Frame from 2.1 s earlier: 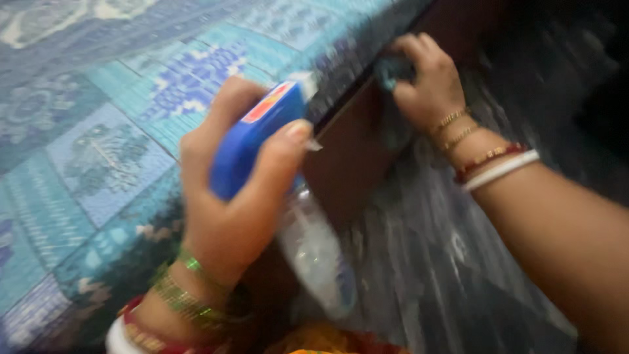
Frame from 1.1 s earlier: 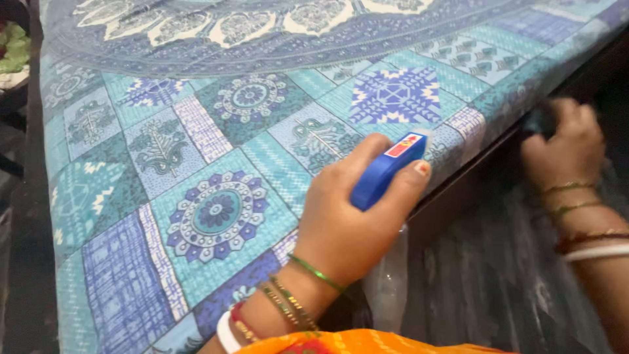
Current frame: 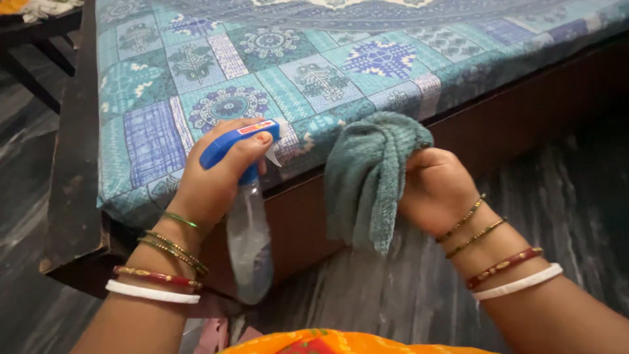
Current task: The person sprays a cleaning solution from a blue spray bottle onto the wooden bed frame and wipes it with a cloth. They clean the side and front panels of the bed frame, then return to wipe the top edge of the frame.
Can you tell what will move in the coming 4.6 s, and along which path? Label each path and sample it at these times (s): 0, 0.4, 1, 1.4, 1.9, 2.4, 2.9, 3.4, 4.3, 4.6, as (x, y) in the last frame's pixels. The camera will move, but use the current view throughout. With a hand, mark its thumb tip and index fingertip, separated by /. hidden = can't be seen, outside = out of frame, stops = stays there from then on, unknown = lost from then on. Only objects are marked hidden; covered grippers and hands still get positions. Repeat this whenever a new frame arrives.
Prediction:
clear spray bottle with blue trigger head: (248, 202) (218, 206) (33, 206) outside (123, 193) (163, 203) (153, 211) (165, 170) (171, 170) (172, 172)
teal cleaning cloth: (371, 175) (294, 187) (94, 173) (35, 188) outside (50, 188) (56, 189) (32, 169) (56, 183) (77, 127)
left hand: (259, 139)/(268, 134) (221, 135)/(257, 125) outside/(38, 135) outside outside (30, 178)/(13, 166) (35, 180)/(21, 169) (73, 188)/(65, 167) (69, 183)/(90, 167) (92, 123)/(106, 111)
right hand: (402, 156)/(375, 142) (313, 171)/(287, 156) (137, 130)/(136, 112) outside (76, 187)/(85, 167) (95, 196)/(124, 193) (83, 201)/(123, 195) (106, 133)/(125, 136) (121, 155)/(123, 152) (115, 161)/(113, 150)

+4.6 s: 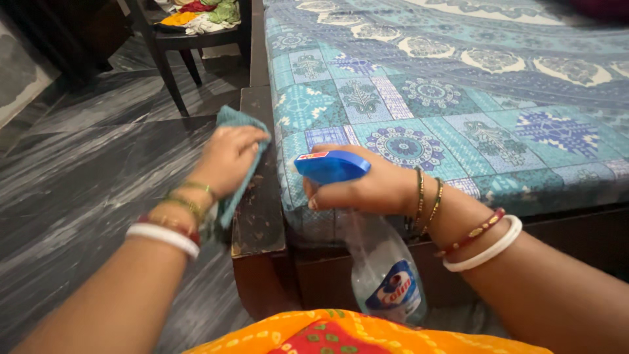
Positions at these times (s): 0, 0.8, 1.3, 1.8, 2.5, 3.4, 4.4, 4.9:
clear spray bottle with blue trigger head: (366, 231) (359, 226) (354, 221) (349, 232) (364, 235) (361, 235) (361, 235) (355, 232)
teal cleaning cloth: (241, 148) (244, 134) (233, 83) (232, 87) (246, 187) (248, 219) (252, 90) (255, 122)
left hand: (255, 147)/(266, 138) (250, 159)/(268, 151) (248, 99)/(263, 91) (251, 105)/(263, 100) (258, 235)/(275, 211) (261, 191)/(245, 188) (258, 92)/(256, 89) (253, 134)/(265, 124)
right hand: (316, 206)/(310, 193) (322, 200)/(318, 193) (320, 192)/(313, 183) (322, 191)/(317, 186) (331, 184)/(327, 182) stops

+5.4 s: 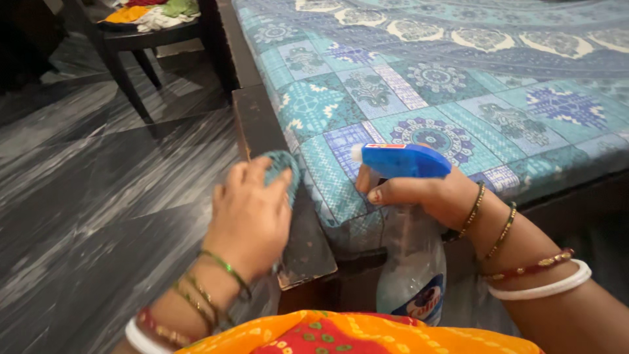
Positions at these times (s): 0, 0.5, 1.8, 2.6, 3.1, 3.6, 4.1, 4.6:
clear spray bottle with blue trigger head: (409, 231) (417, 241) (418, 244) (422, 250) (419, 247) (408, 254) (405, 246) (399, 239)
teal cleaning cloth: (282, 172) (254, 101) (307, 272) (281, 150) (319, 267) (295, 181) (261, 86) (246, 58)
left hand: (286, 201)/(289, 176) (258, 111)/(257, 106) (274, 294)/(301, 284) (266, 168)/(283, 157) (295, 308)/(322, 296) (270, 202)/(292, 186) (255, 100)/(265, 92) (249, 76)/(251, 72)
right hand: (378, 197)/(365, 189) (382, 201)/(369, 193) (382, 203)/(370, 196) (386, 206)/(373, 201) (383, 206)/(370, 199) (361, 221)/(350, 213) (362, 221)/(352, 212) (358, 218)/(352, 208)

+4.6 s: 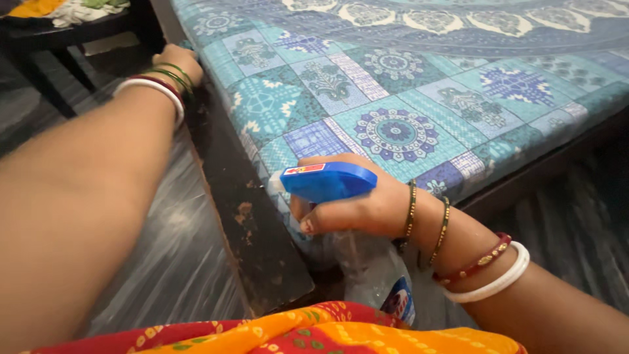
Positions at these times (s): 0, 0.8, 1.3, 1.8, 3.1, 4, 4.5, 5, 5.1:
clear spray bottle with blue trigger head: (356, 248) (355, 250) (352, 252) (355, 251) (343, 276) (360, 271) (364, 272) (364, 293) (362, 293)
teal cleaning cloth: (187, 47) (201, 105) (214, 178) (209, 88) (199, 70) (240, 168) (214, 75) (217, 85) (218, 87)
left hand: (192, 67)/(194, 63) (203, 134)/(229, 120) (218, 218)/(248, 194) (196, 107)/(217, 93) (188, 77)/(202, 69) (234, 198)/(247, 174) (206, 88)/(219, 81) (192, 57)/(193, 57) (191, 58)/(190, 58)
right hand: (311, 229)/(305, 218) (303, 219)/(295, 210) (301, 227)/(295, 218) (304, 224)/(297, 214) (301, 221)/(296, 211) (303, 221)/(299, 214) (314, 216)/(310, 200) (325, 225)/(313, 200) (318, 222)/(308, 197)

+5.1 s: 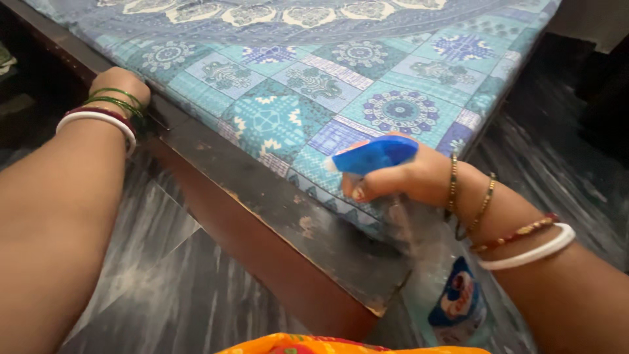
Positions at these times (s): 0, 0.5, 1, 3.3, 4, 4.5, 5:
clear spray bottle with blue trigger head: (421, 234) (412, 224) (430, 233) (368, 297) (358, 303) (360, 306) (345, 303)
teal cleaning cloth: (194, 109) (206, 118) (293, 187) (222, 87) (286, 117) (251, 120) (281, 161)
left hand: (138, 88)/(135, 89) (198, 142)/(215, 127) (311, 225)/(327, 199) (292, 67)/(288, 76) (314, 156)/(322, 117) (276, 140)/(267, 101) (303, 186)/(290, 147)
right hand: (364, 193)/(341, 177) (361, 181)/(342, 167) (384, 216)/(375, 198) (366, 244)/(354, 231) (348, 248)/(349, 242) (356, 238)/(356, 247) (332, 237)/(337, 233)

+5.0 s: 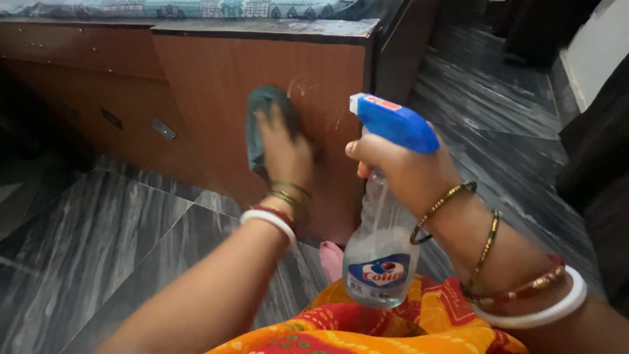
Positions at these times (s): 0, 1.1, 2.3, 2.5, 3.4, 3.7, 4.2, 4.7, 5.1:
clear spray bottle with blue trigger head: (385, 202) (387, 205) (363, 217) (363, 219) (349, 223) (338, 227) (332, 237) (336, 238) (337, 236)
teal cleaning cloth: (267, 118) (286, 74) (141, 83) (122, 85) (246, 110) (179, 106) (144, 126) (241, 135) (283, 148)
left hand: (296, 138)/(272, 102) (327, 109)/(322, 60) (137, 73)/(127, 47) (152, 86)/(124, 45) (269, 127)/(264, 93) (226, 124)/(186, 90) (184, 130)/(144, 116) (288, 154)/(259, 119) (328, 175)/(305, 139)
right hand: (358, 146)/(359, 143) (355, 161)/(358, 165) (331, 181)/(337, 181) (329, 185)/(336, 184) (319, 191)/(324, 189) (308, 198)/(313, 195) (301, 207)/(308, 202) (306, 210)/(312, 206) (305, 214)/(309, 208)

